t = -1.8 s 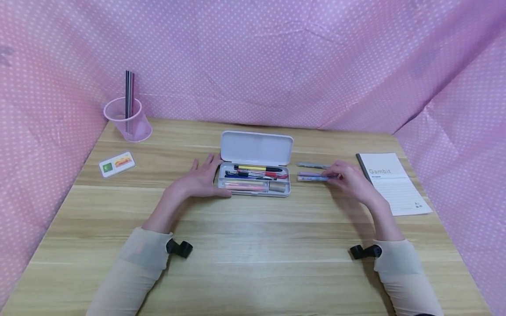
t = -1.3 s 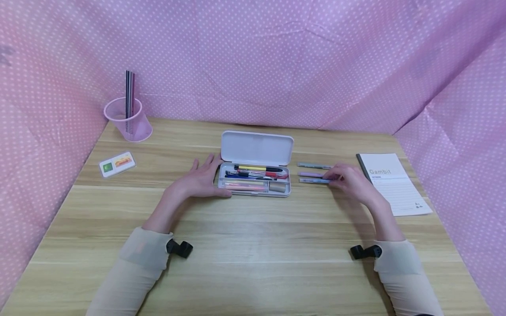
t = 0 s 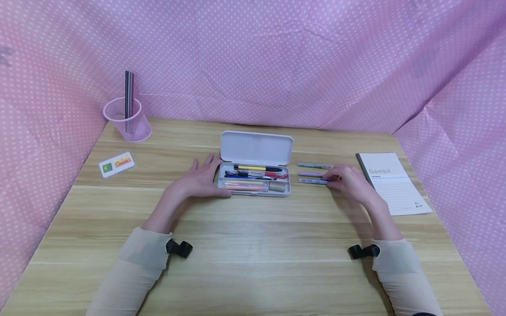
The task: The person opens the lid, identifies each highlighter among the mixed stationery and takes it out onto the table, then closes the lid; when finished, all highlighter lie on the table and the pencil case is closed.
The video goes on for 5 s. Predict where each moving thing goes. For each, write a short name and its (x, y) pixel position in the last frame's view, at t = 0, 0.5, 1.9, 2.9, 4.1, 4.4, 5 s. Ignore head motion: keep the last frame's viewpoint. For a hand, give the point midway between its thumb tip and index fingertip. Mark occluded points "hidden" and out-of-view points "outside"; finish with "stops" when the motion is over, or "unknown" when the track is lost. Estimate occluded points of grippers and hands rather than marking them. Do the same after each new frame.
pale orange highlighter: (245, 185) (245, 185) (245, 185) (245, 185) (266, 182) (288, 179) (316, 184)
right hand: (325, 183) (327, 182) (249, 183) (249, 190) (279, 184) (301, 183) (324, 185)

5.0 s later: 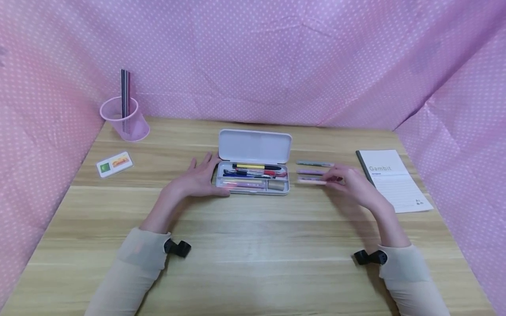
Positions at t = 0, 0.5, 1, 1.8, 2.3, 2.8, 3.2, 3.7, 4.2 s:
right hand: (324, 184) (325, 187) (324, 189) (324, 189) (327, 183) (324, 176) (287, 168) (248, 171) (243, 187)

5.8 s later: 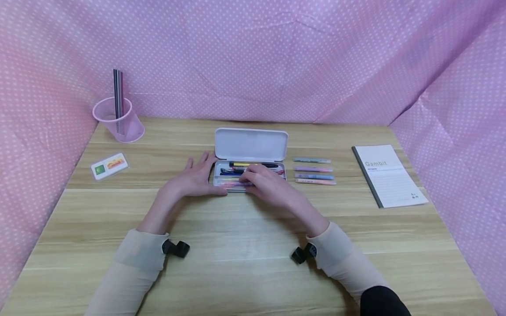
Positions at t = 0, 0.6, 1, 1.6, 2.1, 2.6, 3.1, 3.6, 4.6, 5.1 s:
pink highlighter: (240, 183) (239, 184) (240, 184) (241, 184) (275, 172) (310, 177) (314, 182) (315, 184) stops
right hand: (240, 186) (241, 187) (243, 187) (244, 185) (279, 175) (316, 181) (323, 185) (322, 187) stops

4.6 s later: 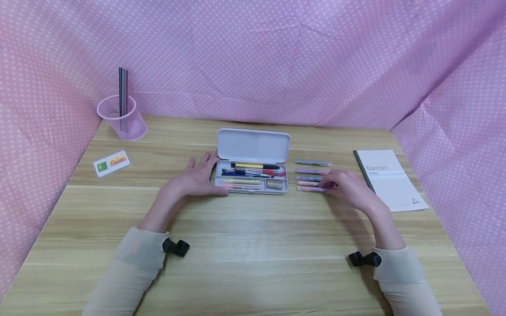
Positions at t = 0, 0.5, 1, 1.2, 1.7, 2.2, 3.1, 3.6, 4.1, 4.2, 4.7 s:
right hand: (323, 191) (323, 192) (322, 192) (322, 192) (322, 191) (322, 190) (253, 180) (242, 188) stops

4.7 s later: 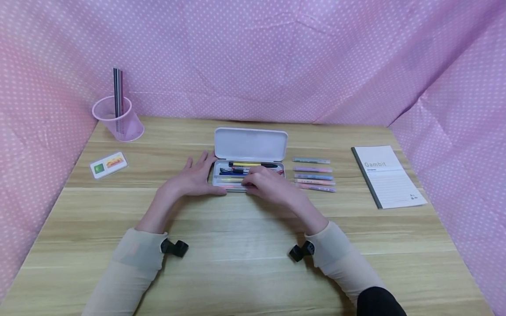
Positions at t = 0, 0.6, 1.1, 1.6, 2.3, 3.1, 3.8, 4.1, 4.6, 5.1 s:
coral highlighter: (239, 185) (240, 185) (240, 186) (250, 185) (304, 183) (314, 193) stops
right hand: (242, 190) (242, 188) (243, 188) (250, 185) (306, 186) (321, 195) stops

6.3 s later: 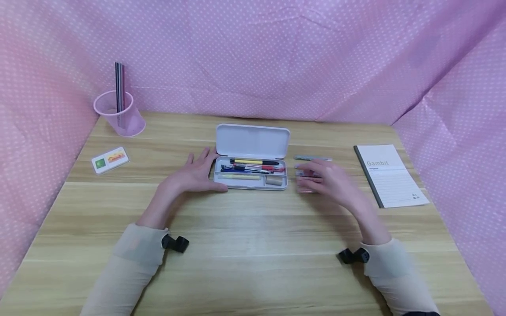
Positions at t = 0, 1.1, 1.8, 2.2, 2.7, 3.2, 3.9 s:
pale yellow highlighter: (240, 176) (240, 176) (240, 182) (240, 184) (240, 184) (240, 184) (251, 179)
right hand: (297, 177) (241, 183) (243, 185) (244, 185) (245, 186) (245, 186) (255, 182)

